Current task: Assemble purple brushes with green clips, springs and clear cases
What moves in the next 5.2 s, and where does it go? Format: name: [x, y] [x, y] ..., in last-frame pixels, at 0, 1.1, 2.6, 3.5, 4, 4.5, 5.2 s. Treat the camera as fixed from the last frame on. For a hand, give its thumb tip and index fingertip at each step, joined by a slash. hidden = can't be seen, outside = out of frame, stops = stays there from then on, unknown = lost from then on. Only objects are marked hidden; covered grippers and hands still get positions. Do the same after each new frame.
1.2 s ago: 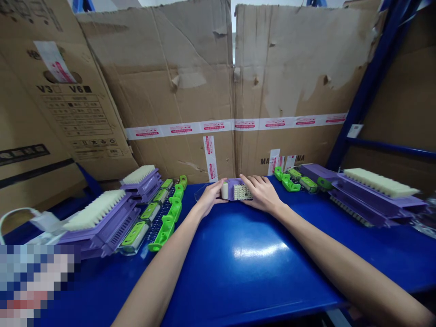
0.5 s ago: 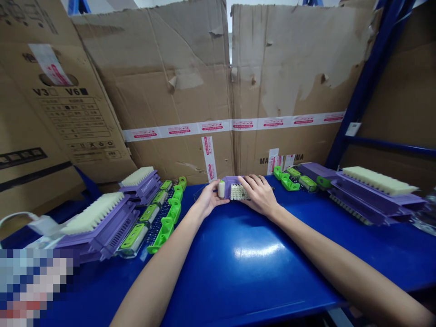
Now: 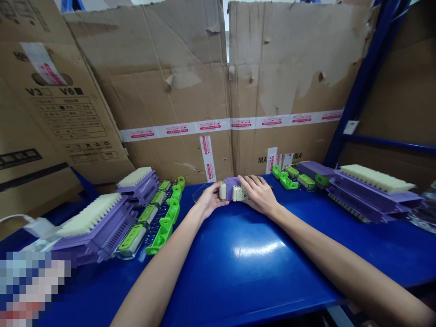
clear plastic case: [198, 194] [202, 190] [215, 187] [218, 191] stops
left hand: [221, 182]/[226, 185] [205, 184]/[200, 185] [219, 184]/[217, 182] [224, 185]/[220, 182] [226, 186]/[221, 182] [229, 190]/[223, 183] [223, 182]/[219, 182]
right hand: [242, 196]/[238, 176] [240, 194]/[239, 173] [241, 197]/[236, 176] [239, 202]/[232, 183] [237, 202]/[231, 181] [238, 202]/[231, 180] [237, 201]/[236, 173]

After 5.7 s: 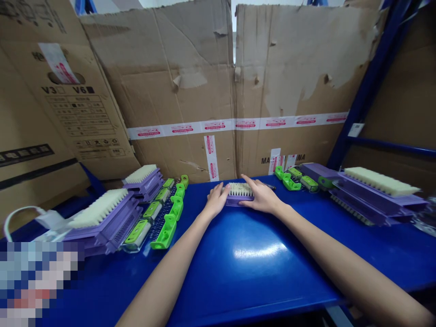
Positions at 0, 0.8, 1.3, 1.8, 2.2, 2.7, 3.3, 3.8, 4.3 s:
left hand: [229, 184]/[224, 182] [236, 194]/[228, 185] stops
right hand: [241, 202]/[242, 173] [240, 202]/[240, 177] [240, 202]/[241, 178] [240, 202]/[240, 178] [241, 203]/[240, 178] [241, 203]/[240, 179] [240, 204]/[242, 182] [240, 204]/[241, 182] [242, 201]/[241, 178]

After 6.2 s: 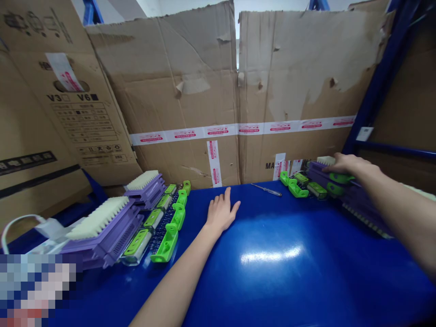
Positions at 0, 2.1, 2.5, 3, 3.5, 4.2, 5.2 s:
right hand: [320, 168]/[333, 161] [319, 166]/[331, 159] [272, 183]/[272, 176] [269, 198]/[268, 194] [268, 199]/[267, 194] [267, 199]/[266, 193] [270, 191]/[268, 183]

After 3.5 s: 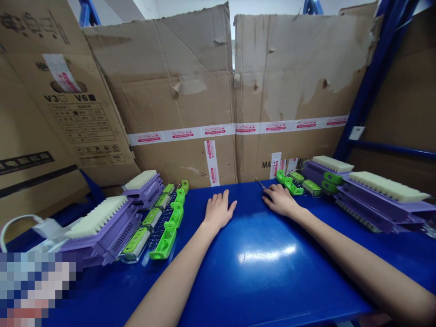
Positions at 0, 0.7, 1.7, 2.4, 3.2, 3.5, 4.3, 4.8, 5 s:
purple brush with white bristles: [385, 195] [385, 195] [385, 195] [385, 195] [375, 191] [367, 173] [244, 195] stops
left hand: [235, 201]/[227, 191] [235, 201]/[228, 192] [235, 202]/[228, 192] [235, 202]/[228, 192] [235, 202]/[227, 192] [235, 202]/[227, 192] [235, 203]/[228, 193] [234, 202]/[229, 189] [234, 203]/[237, 189]
right hand: [264, 197]/[264, 192] [264, 197]/[263, 191] [266, 189]/[264, 181] [351, 178]/[359, 168] [353, 187]/[360, 176] [347, 170]/[357, 155] [241, 201]/[239, 187] stops

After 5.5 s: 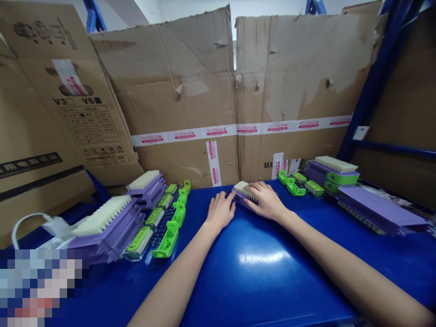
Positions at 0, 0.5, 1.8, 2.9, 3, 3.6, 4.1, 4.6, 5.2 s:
purple brush with white bristles: [248, 194] [245, 192] [245, 202] [231, 198] stops
green plastic clip: [295, 187] [295, 187] [295, 187] [290, 186] [290, 186] [291, 187] [260, 189] [253, 198] [256, 200]
left hand: [234, 202]/[235, 191] [239, 203]/[239, 199] [251, 210]/[250, 200] [232, 203]/[233, 190] [232, 203]/[233, 190] [236, 204]/[234, 189] stops
right hand: [245, 199]/[243, 189] [258, 191]/[252, 183] [250, 193]/[244, 185] [293, 191]/[289, 186] [293, 191]/[289, 186] [298, 192]/[287, 184] [264, 193]/[253, 189] [254, 202]/[251, 196] [251, 192]/[252, 188]

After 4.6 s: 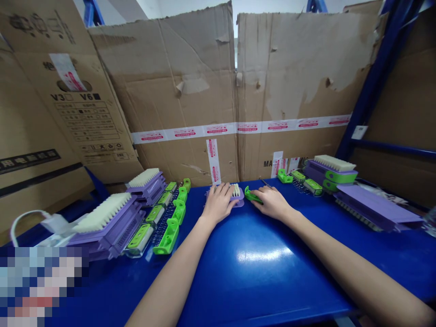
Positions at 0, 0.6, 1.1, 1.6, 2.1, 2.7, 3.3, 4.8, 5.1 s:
green plastic clip: [253, 195] [256, 197] [255, 198] [258, 196] [265, 195] [263, 189] [252, 197] [244, 196] [244, 195]
right hand: [253, 200]/[251, 194] [251, 190]/[252, 186] [251, 198]/[250, 186] [255, 198]/[251, 189] [267, 187]/[262, 183] [260, 187]/[262, 183] [248, 189]/[249, 189] [243, 200]/[243, 185] [243, 199]/[243, 184]

